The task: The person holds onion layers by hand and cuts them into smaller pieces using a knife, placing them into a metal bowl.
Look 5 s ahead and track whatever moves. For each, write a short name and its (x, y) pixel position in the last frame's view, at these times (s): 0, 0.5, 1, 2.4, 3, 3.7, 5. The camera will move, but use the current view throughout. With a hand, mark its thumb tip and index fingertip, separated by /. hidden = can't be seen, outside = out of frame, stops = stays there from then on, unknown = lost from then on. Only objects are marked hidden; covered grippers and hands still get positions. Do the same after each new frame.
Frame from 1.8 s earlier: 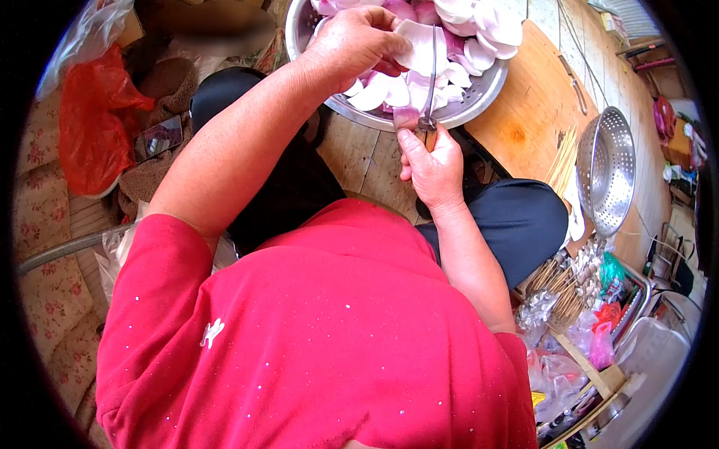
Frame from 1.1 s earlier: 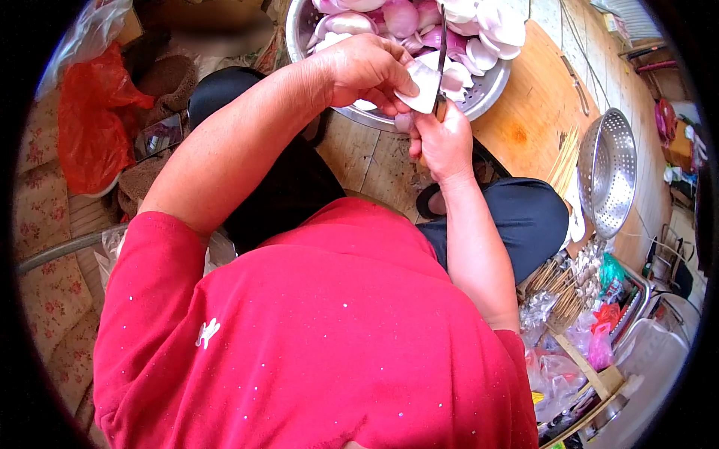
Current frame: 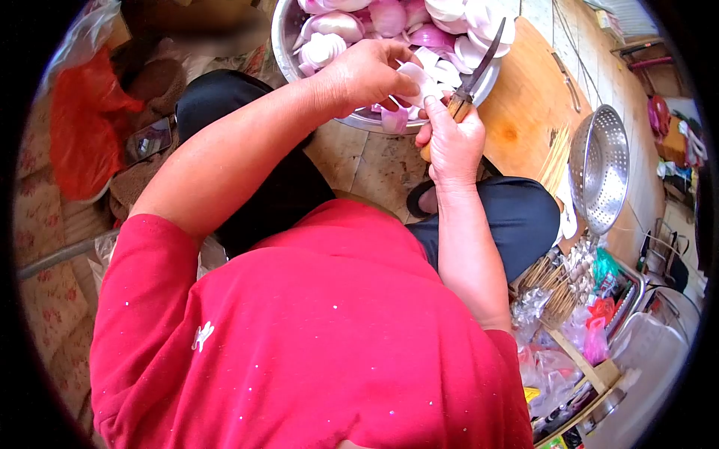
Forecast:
wooden-handled knife: (465, 93) (430, 112) (449, 175) (445, 198) (444, 199) (453, 194) (537, 37)
pale onion layer: (416, 84) (408, 60) (443, 102) (444, 139) (446, 126) (431, 183) (389, 92)
left hand: (414, 94)/(420, 74) (418, 62)/(414, 55) (448, 105)/(449, 99) (440, 160)/(449, 144) (441, 149)/(449, 135) (422, 211)/(431, 197) (428, 8)/(429, 4)
right hand: (430, 96)/(435, 94) (410, 128)/(421, 120) (428, 188)/(441, 182) (418, 210)/(423, 204) (417, 211)/(421, 206) (423, 202)/(428, 198) (513, 36)/(517, 50)

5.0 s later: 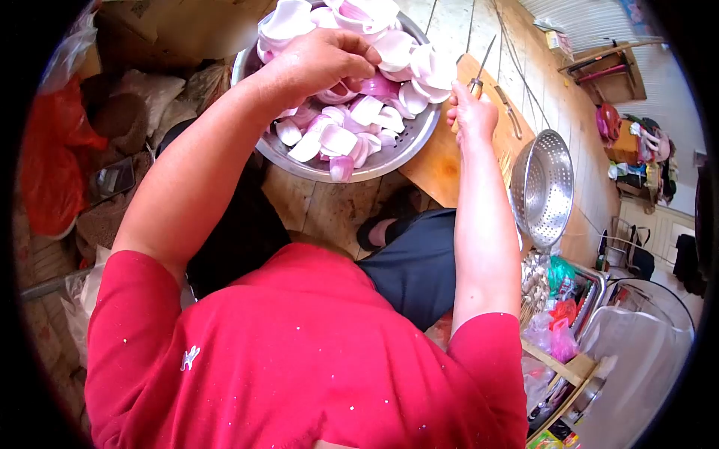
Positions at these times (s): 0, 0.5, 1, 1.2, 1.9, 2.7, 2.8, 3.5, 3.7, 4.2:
wooden-handled knife: (477, 81) (487, 77) (456, 114) (389, 170) (366, 187) (366, 179) (371, 179) (364, 179) (358, 174) (395, 166)
large pale onion layer: (434, 67) (433, 81) (388, 110) (374, 114) (355, 134) (360, 114) (363, 116) (359, 121) (343, 141) (376, 101)
left hand: (374, 70)/(376, 64) (398, 71)/(382, 60) (373, 116)/(374, 104) (358, 116)/(359, 105) (338, 137)/(340, 123) (352, 115)/(349, 101) (356, 119)/(352, 104) (352, 124)/(351, 108) (348, 142)/(346, 127) (372, 109)/(364, 93)
right hand: (454, 82)/(458, 95) (460, 81)/(465, 88) (427, 123)/(429, 124) (374, 185)/(376, 180) (350, 205)/(352, 202) (350, 197)/(349, 194) (353, 196)/(354, 193) (346, 196)/(347, 194) (342, 192)/(342, 195) (373, 178)/(372, 180)

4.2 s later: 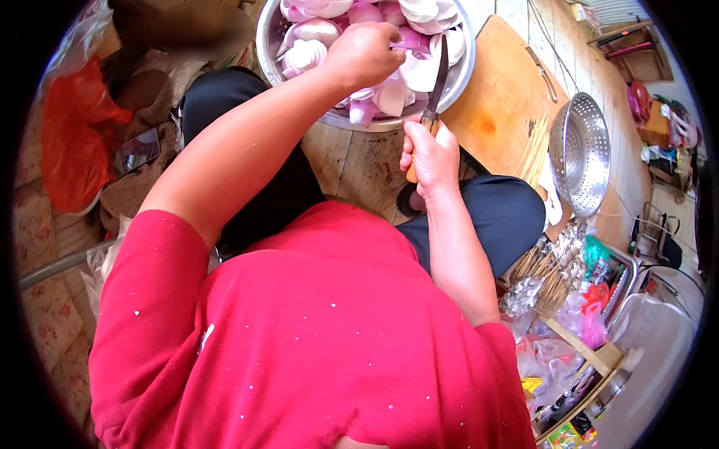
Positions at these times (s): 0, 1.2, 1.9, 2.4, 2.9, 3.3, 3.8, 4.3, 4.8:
wooden-handled knife: (431, 110) (412, 121) (409, 109) (405, 119) (408, 106) (464, 66) (488, 47) (441, 101) (414, 119)
large pale onion layer: (407, 47) (406, 61) (398, 77) (396, 61) (396, 62) (399, 59) hidden hidden hidden
rounded pale onion layer: (452, 46) (452, 46) (452, 46) (452, 46) (452, 46) (452, 46) (453, 49) (408, 65) (404, 61)
left hand: (404, 54)/(394, 41) (398, 52)/(392, 40) (396, 68)/(397, 61) (394, 61)/(387, 48) (397, 62)/(392, 50) (398, 80)/(392, 63) (402, 63)/(395, 42) (398, 65)/(391, 50) (396, 61)/(389, 45)
right hand: (409, 122)/(408, 126) (395, 139)/(401, 135) (394, 124)/(394, 131) (386, 137)/(390, 138) (389, 122)/(391, 129) (441, 72)/(448, 80) (465, 60)/(477, 69) (419, 113)/(423, 115) (395, 130)/(402, 127)

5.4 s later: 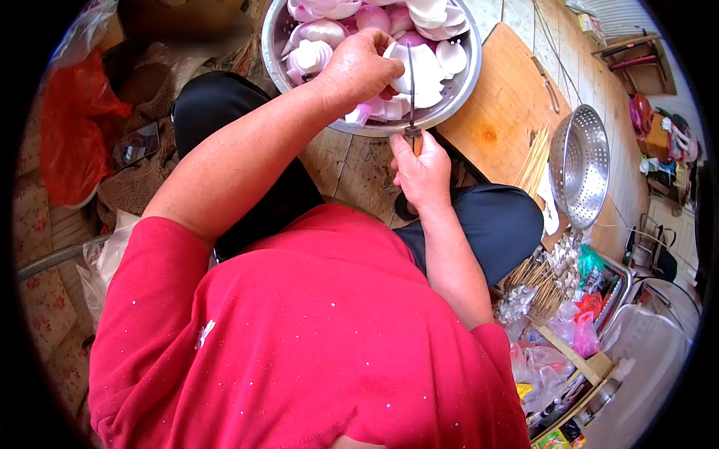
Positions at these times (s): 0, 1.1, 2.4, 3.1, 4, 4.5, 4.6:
wooden-handled knife: (412, 125) (411, 121) (469, 107) (469, 113) (471, 116) (445, 163) (434, 174)
rounded pale onion layer: (409, 68) (399, 68) (428, 97) (433, 118) (431, 89) (399, 84) hidden
left hand: (400, 69)/(395, 51) (408, 69)/(397, 52) (415, 96)/(427, 85) (431, 141)/(442, 113) (426, 115)/(436, 80) (398, 89)/(404, 71) (396, 88)/(403, 69)
right hand: (393, 132)/(397, 136) (392, 132)/(399, 130) (451, 108)/(435, 104) (448, 120)/(444, 119) (448, 126)/(443, 126) (418, 172)/(422, 183) (411, 189)/(416, 195)

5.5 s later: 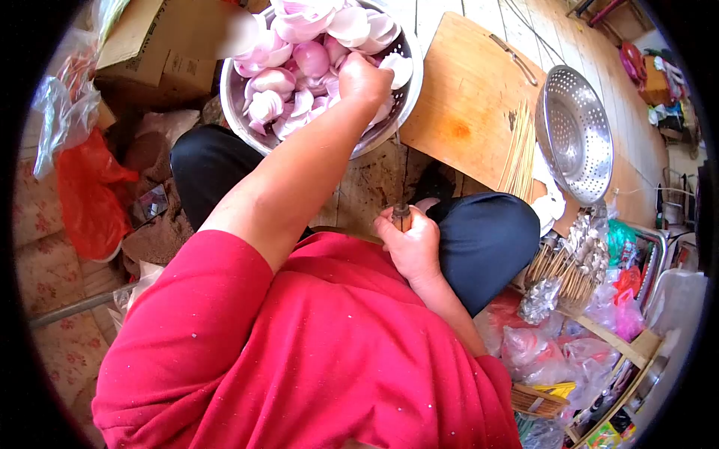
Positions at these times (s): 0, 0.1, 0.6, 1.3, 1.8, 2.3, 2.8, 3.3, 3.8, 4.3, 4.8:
wooden-handled knife: (401, 202) (408, 198) (377, 187) (366, 181) (359, 159) (362, 141) (380, 178) (372, 180) (378, 135) (377, 139) (373, 139)
small rounded onion layer: (397, 71) (393, 72) (353, 115) (341, 112) (334, 110) (336, 106) (335, 104) (335, 104) hidden hidden hidden
pale onion layer: hidden hidden hidden hidden hidden hidden (284, 11) outside (343, 31) (358, 69) (355, 71)
left hand: (385, 72)/(373, 66) (384, 75)/(375, 69) (349, 121)/(348, 117) (332, 118)/(333, 111) (329, 122)/(326, 113) (330, 118)/(325, 109) (268, 13)/(268, 12) outside (305, 36)/(312, 42) (322, 72)/(321, 55) (319, 70)/(322, 58)
right hand: (379, 221)/(387, 220) (383, 218)/(388, 212) (370, 208)/(379, 191) (353, 204)/(367, 188) (347, 182)/(352, 177) (349, 163)/(356, 166) (365, 201)/(376, 206) (357, 204)/(362, 190) (354, 161)/(360, 148) (356, 165)/(364, 155) (353, 165)/(362, 156)

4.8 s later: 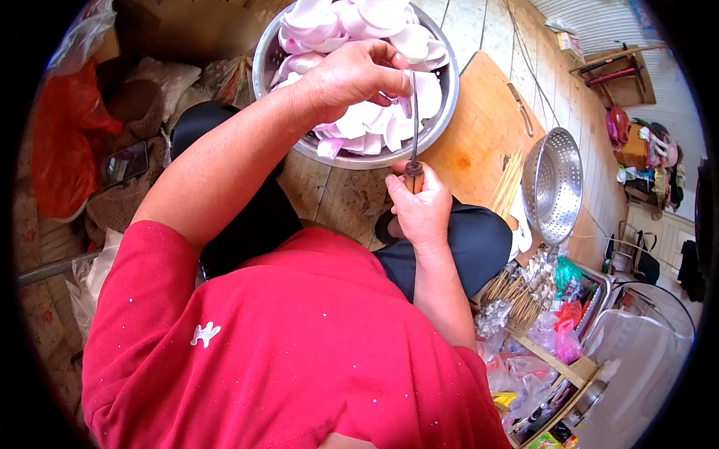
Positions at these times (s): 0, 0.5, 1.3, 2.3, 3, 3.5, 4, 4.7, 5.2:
wooden-handled knife: (413, 161) (410, 159) (390, 163) (345, 197) (346, 197) (366, 185) (403, 166) (393, 163) (399, 149)
pale onion layer: (419, 94) (416, 100) (372, 112) (372, 112) (372, 112) (372, 112) hidden hidden hidden
large curved onion layer: (309, 17) (309, 17) (309, 17) (311, 11) (324, 17) outside (391, 99) (384, 105) (374, 94)
left hand: (409, 90)/(407, 76) (406, 90)/(404, 79) (328, 64)/(347, 44) (291, 26)/(287, 15) (310, 24)/(312, 6) outside (379, 94)/(379, 84) (372, 94)/(371, 90) (368, 88)/(366, 83)
right hand: (391, 179)/(396, 172) (389, 174)/(392, 173) (370, 181)/(375, 185) (341, 221)/(345, 205) (340, 221)/(345, 204) (347, 206)/(353, 191) (382, 183)/(388, 177) (375, 176)/(380, 175) (372, 166)/(376, 168)

